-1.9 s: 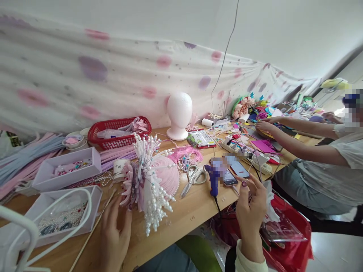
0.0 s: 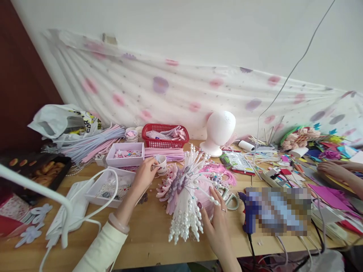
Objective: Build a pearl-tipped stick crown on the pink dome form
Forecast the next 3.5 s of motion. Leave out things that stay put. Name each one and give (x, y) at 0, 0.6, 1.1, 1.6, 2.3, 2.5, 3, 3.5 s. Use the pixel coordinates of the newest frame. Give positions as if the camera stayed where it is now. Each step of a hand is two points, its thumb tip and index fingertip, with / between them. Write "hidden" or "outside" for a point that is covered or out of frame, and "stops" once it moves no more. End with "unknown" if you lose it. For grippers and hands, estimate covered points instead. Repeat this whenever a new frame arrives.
white paper cup: (160, 164) (147, 163) (146, 183) (147, 200) stops
left hand: (156, 167)/(159, 166) (144, 167)/(147, 169) (143, 190)/(143, 195) (150, 177)/(153, 180) (160, 167)/(160, 162) (163, 165)/(163, 161) (166, 163)/(167, 159) (165, 164)/(166, 160)
right hand: (203, 205)/(209, 189) (197, 206)/(210, 188) stops

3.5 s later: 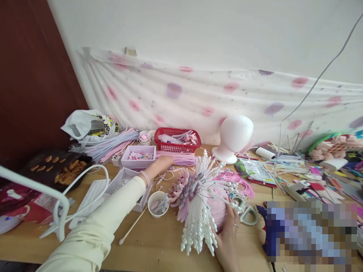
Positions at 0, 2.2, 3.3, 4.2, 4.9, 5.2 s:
pink dome headdress with pearl-tipped sticks: (202, 199) (203, 200) (200, 198) (202, 197) (205, 196) (208, 195)
white paper cup: (158, 204) (158, 204) (159, 209) (97, 166) (94, 168) (100, 164)
left hand: (176, 169)/(176, 165) (152, 132)/(151, 128) (157, 217)/(173, 190) (109, 168)/(101, 146) (104, 169)/(95, 155) (106, 163)/(95, 152)
right hand: (207, 218)/(224, 201) (207, 216)/(224, 198) (208, 216)/(224, 199) (210, 218)/(225, 199) (210, 217)/(227, 198) (213, 224)/(228, 200)

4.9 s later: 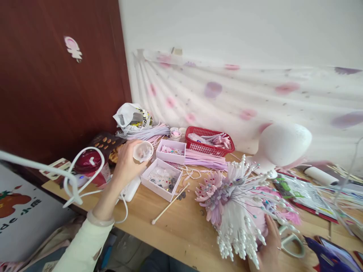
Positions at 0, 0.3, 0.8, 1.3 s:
left hand: (147, 156)/(142, 142) (145, 151)/(137, 140) (144, 159)/(140, 147) (173, 159)/(176, 157)
right hand: (243, 230)/(266, 216) (245, 238)/(266, 218) unknown

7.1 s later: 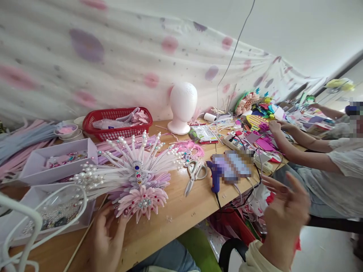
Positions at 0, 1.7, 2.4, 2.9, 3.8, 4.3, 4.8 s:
pink dome headdress with pearl-tipped sticks: (136, 181) (137, 178) (139, 178) (146, 179) (156, 174) (153, 177) (148, 181)
left hand: (124, 212)/(115, 206) (127, 214)/(111, 200) (125, 212)/(122, 201) (124, 200)/(123, 190) (141, 203)/(133, 185) unknown
right hand: (290, 194)/(293, 178) (196, 191)/(189, 187) (161, 196)/(157, 193) (157, 206)/(156, 206) (174, 165)/(172, 158) (171, 188)/(169, 176) (159, 218)/(153, 208)

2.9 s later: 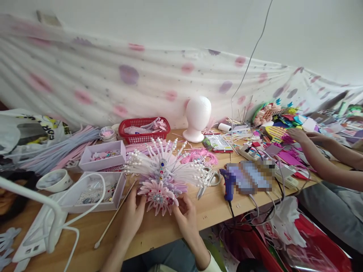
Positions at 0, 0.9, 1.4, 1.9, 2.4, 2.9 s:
pink dome headdress with pearl-tipped sticks: (161, 180) (171, 176) (168, 177) stops
left hand: (144, 192)/(143, 185) (159, 195)/(153, 180) unknown
right hand: (172, 201)/(171, 202) (188, 167)/(186, 161) (184, 187)/(183, 177) (173, 209)/(169, 200) (200, 181)/(191, 173) (211, 149)/(208, 149)

